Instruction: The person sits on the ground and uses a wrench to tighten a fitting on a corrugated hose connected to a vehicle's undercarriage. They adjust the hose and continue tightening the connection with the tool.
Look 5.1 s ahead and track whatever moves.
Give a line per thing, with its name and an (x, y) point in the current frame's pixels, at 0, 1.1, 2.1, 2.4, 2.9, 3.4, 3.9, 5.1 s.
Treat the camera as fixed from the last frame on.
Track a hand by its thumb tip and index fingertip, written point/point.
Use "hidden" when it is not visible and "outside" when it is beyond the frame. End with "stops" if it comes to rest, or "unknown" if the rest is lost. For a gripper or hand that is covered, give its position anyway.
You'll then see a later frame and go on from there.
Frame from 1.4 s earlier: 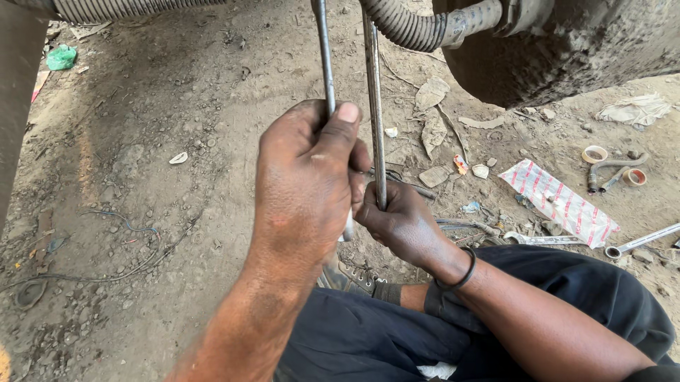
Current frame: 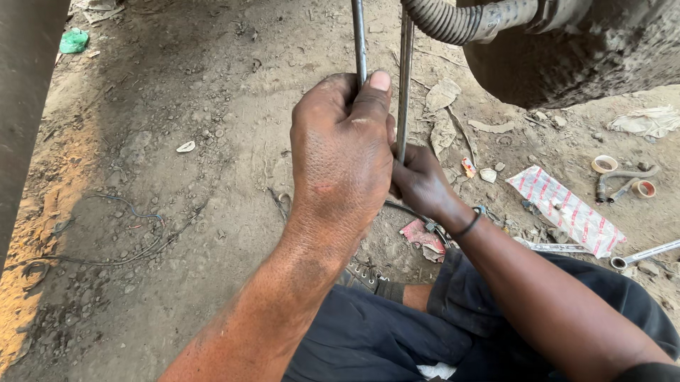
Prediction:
slim shiny steel wrench: (361, 64) (372, 67) (371, 64) (370, 66) (367, 68) (339, 82) (341, 89) (337, 97)
long L-shaped socket wrench: (404, 90) (406, 41) (398, 29) (402, 30) (396, 53) (390, 73) (393, 80) (389, 99)
left hand: (378, 76)/(391, 118) (391, 76)/(404, 117) (394, 73)/(406, 120) (390, 73)/(403, 121) (401, 162)/(364, 133) (328, 169)/(314, 137) (328, 166)/(311, 143) (354, 139)/(338, 121)
right hand: (379, 158)/(381, 174) (381, 84)/(383, 94) (400, 78)/(377, 84) (395, 68)/(371, 79) (363, 118)/(370, 121) (350, 133)/(356, 141) (355, 136)/(369, 159) (366, 191)/(361, 195)

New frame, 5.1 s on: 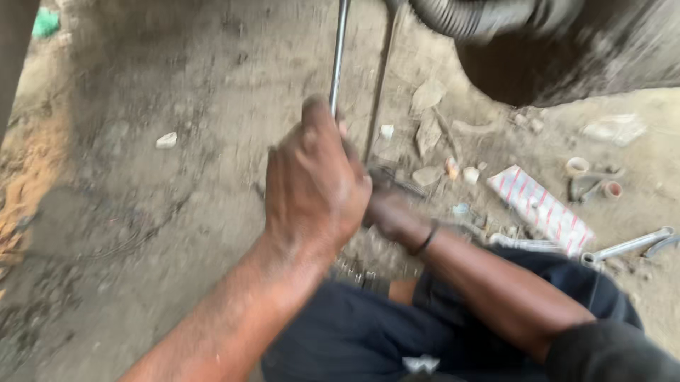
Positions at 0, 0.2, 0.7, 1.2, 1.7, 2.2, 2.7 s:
slim shiny steel wrench: (335, 90) (357, 85) (340, 89) (350, 93) (346, 81) (350, 81) (355, 74)
long L-shaped socket wrench: (378, 98) (386, 83) (374, 84) (377, 81) (387, 97) (387, 111) (396, 110)
left hand: (350, 133)/(334, 115) (377, 114)/(352, 114) (359, 100)/(370, 142) (377, 113)/(370, 138) (365, 107)/(362, 128) (360, 93)/(370, 137) (369, 80)/(374, 118)
right hand: (355, 188)/(350, 192) (362, 180)/(353, 184) (377, 127)/(338, 144) (369, 150)/(343, 166) (390, 147)/(365, 184) (400, 135)/(378, 193) (415, 130)/(398, 194)

